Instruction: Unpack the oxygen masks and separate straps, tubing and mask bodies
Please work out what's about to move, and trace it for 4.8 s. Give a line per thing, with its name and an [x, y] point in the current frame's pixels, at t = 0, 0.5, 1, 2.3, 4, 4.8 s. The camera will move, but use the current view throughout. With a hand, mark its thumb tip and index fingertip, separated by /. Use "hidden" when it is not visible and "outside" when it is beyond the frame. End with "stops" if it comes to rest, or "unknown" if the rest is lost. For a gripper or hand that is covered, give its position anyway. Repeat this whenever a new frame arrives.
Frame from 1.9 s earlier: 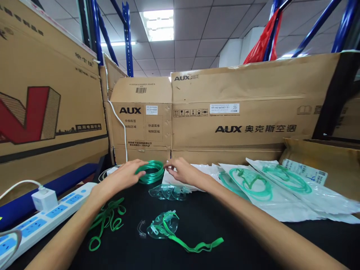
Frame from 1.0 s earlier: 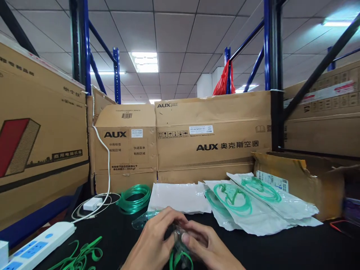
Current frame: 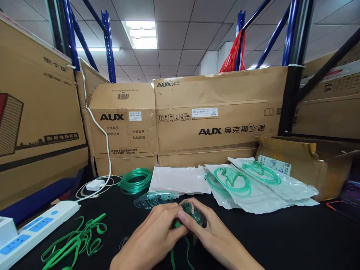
clear green oxygen mask: [193, 214] [195, 220] [195, 214] [209, 199] [203, 205] [193, 207]
green elastic strap: [179, 241] [178, 249] [178, 248] [189, 222] [84, 182] [82, 236]
left hand: [187, 222]/[188, 232] [188, 229]/[186, 237] [183, 218]/[184, 207] [191, 220]/[186, 231] [84, 189]/[79, 188] [196, 209]/[198, 219]
right hand: [180, 212]/[180, 215] [189, 222]/[186, 224] [190, 213]/[185, 213] [201, 196]/[202, 192] [192, 205]/[193, 206] [191, 215]/[185, 192]

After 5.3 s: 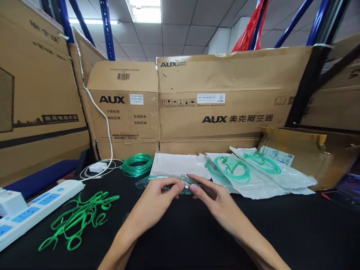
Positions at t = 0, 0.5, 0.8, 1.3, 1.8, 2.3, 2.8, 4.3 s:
clear green oxygen mask: [186, 186] [187, 192] [188, 193] [190, 191] [190, 192] [194, 203] [197, 195] [194, 207]
small metal nose clip: [186, 184] [186, 188] [188, 187] [189, 181] [189, 183] [187, 196] [184, 194] [128, 218]
left hand: [183, 182]/[186, 195] [185, 188]/[190, 180] [187, 186]/[188, 180] [189, 186]/[192, 190] [189, 188]/[190, 192] [192, 204]/[194, 189] [188, 199]/[190, 187] [135, 223]/[139, 211]
right hand: [189, 185]/[184, 174] [190, 188]/[184, 177] [190, 188]/[184, 175] [191, 184]/[186, 172] [190, 186]/[184, 174] [191, 186]/[187, 194] [191, 200]/[187, 189] [194, 210]/[190, 197]

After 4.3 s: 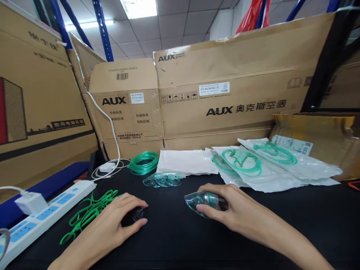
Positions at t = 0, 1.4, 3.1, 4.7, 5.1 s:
clear green oxygen mask: [202, 202] [175, 181] [183, 179] stops
white and clear packaging pouch: [247, 168] [247, 168] [249, 162] [189, 160] [190, 160]
coiled green tubing: [241, 162] [241, 162] [250, 162] hidden hidden
left hand: [144, 219]/[148, 207] [170, 178]/[172, 175] [243, 155]/[239, 155] [179, 157]/[177, 149] unknown
right hand: [201, 206]/[197, 193] [179, 184]/[174, 173] [259, 178]/[248, 163] unknown

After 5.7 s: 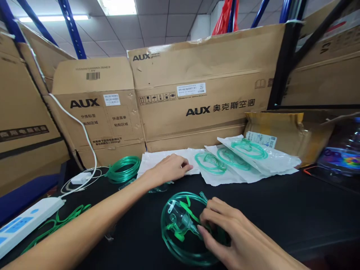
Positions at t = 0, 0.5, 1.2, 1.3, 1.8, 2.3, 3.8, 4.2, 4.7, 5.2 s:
coiled green tubing: [191, 229] [190, 232] [192, 232] [193, 231] [195, 229] [195, 230] [165, 181] [116, 156] [122, 158] [122, 165]
clear green oxygen mask: [180, 218] [180, 224] [181, 221] [183, 218] [178, 219] [158, 222] [157, 230] stops
green elastic strap: [188, 212] [186, 229] [186, 246] [186, 243] [190, 245] [165, 242] [178, 213] stops
left hand: [192, 166]/[189, 171] [201, 203]/[193, 214] [191, 254]/[184, 228] [191, 246]/[186, 224] [189, 220]/[183, 230] [168, 222]/[163, 226] [138, 168]/[146, 157] [110, 157]/[115, 158] [117, 169]/[118, 166] [116, 173]/[119, 169]
right hand: [202, 223]/[203, 232] [206, 247]/[198, 233] [209, 231]/[202, 228] [197, 232]/[196, 230] [191, 229]/[192, 236] [199, 230]/[192, 234] [205, 160]/[198, 149] [137, 157]/[136, 157] [131, 167]/[130, 163] [131, 169]/[130, 165]

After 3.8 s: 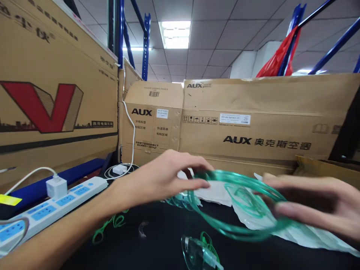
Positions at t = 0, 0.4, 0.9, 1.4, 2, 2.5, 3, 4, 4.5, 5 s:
coiled green tubing: [236, 204] [158, 161] [156, 164] [155, 170] stops
clear green oxygen mask: [200, 254] [200, 254] [200, 254] [200, 254] [200, 254] [206, 241] [215, 211] [214, 219] [215, 222] [221, 225]
green elastic strap: [208, 243] [208, 243] [208, 243] [208, 243] [208, 243] [208, 263] [212, 236] [211, 243] [197, 227] [202, 216]
left hand: [209, 184]/[214, 176] [151, 160]/[155, 162] [150, 172]/[150, 169] [149, 175]/[150, 172] [180, 200]/[184, 192] [205, 255]/[199, 234] [212, 225]/[209, 218] [205, 228]/[203, 232] [208, 230]/[205, 224] [200, 228]/[200, 236]
right hand: [271, 198]/[257, 184] [173, 167]/[172, 167] [162, 175]/[162, 170] [161, 176]/[160, 172] [184, 191]/[181, 193] [206, 251]/[201, 228] [217, 206]/[212, 203] [209, 219]/[200, 206] [212, 220]/[204, 209] [218, 224]/[208, 213]

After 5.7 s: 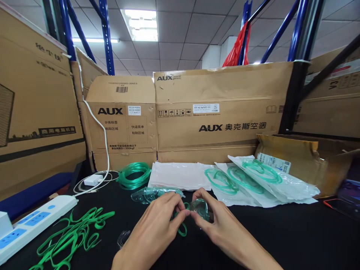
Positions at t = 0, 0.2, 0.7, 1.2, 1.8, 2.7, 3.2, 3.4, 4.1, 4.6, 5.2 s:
clear green oxygen mask: [200, 210] [199, 211] [203, 206] [198, 210] [204, 200] [199, 206] [198, 207] [197, 208] [194, 202] [196, 199] [193, 209]
green elastic strap: [182, 224] [183, 227] [188, 222] [181, 213] [174, 226] [178, 209] [120, 218] [95, 221] stops
left hand: [186, 210]/[184, 215] [184, 211]/[183, 219] [189, 221]/[185, 232] [185, 212]/[185, 219] [171, 216]/[171, 222] [180, 215]/[175, 217] unknown
right hand: [192, 211]/[193, 206] [190, 212]/[192, 208] [194, 206]/[196, 202] [190, 211]/[191, 207] [196, 200]/[195, 198] [188, 206]/[188, 201] [188, 208]/[187, 200] [186, 211]/[185, 199] [192, 206]/[186, 187] [196, 204]/[190, 186] [190, 204]/[183, 189]

